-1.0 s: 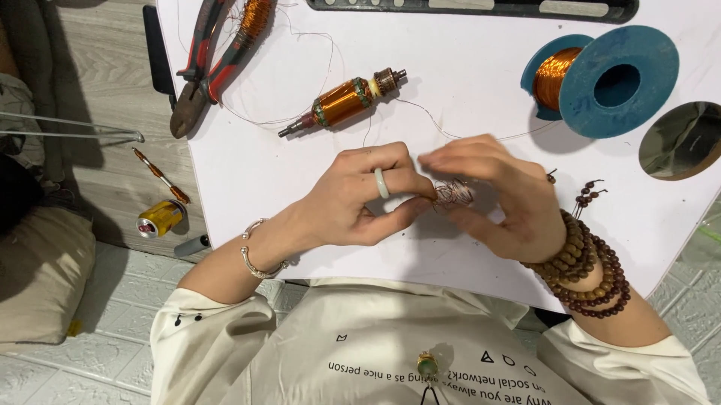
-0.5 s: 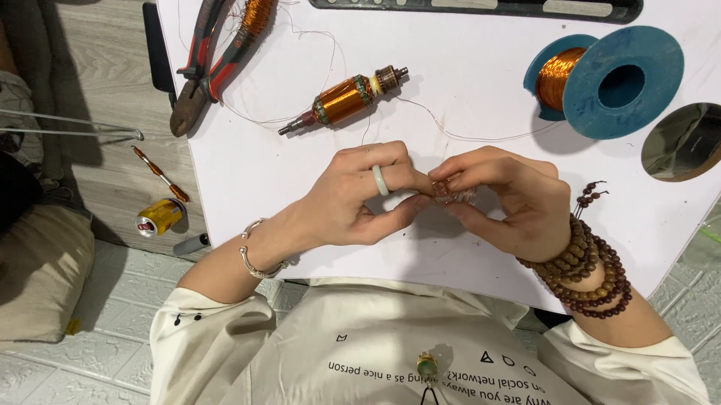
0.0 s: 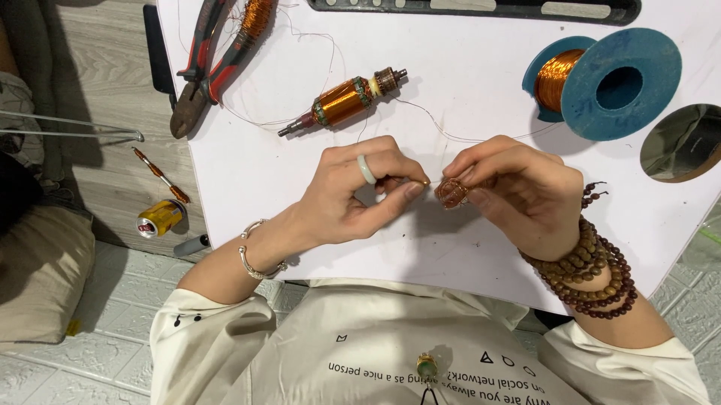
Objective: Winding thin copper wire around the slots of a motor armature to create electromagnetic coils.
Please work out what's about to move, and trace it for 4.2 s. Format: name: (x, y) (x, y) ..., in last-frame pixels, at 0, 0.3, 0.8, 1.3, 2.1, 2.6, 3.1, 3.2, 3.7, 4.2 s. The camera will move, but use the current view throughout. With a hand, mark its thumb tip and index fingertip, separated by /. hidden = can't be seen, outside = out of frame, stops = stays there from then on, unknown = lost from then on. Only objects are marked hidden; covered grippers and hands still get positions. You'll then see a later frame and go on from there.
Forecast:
small coiled bundle of copper wire: (454, 191) (461, 188) (462, 183) (475, 173) (466, 177) (459, 185) (465, 182) (465, 178) (457, 183) (464, 176)
left hand: (416, 190)/(423, 187) (420, 188)/(427, 183) (418, 197)/(430, 187) (416, 189)/(423, 185) (446, 202)/(447, 163) (444, 200)/(452, 169) (429, 192)/(430, 181) (423, 180)/(422, 169) (449, 200)/(438, 165) (436, 199)/(443, 167)
right hand: (467, 194)/(471, 182) (465, 195)/(466, 178) (453, 206)/(459, 164) (474, 185)/(485, 151) (462, 191)/(471, 154) (458, 201)/(459, 158) (462, 196)/(465, 155) (463, 192)/(466, 151) (454, 197)/(455, 155) (462, 188)/(466, 149)

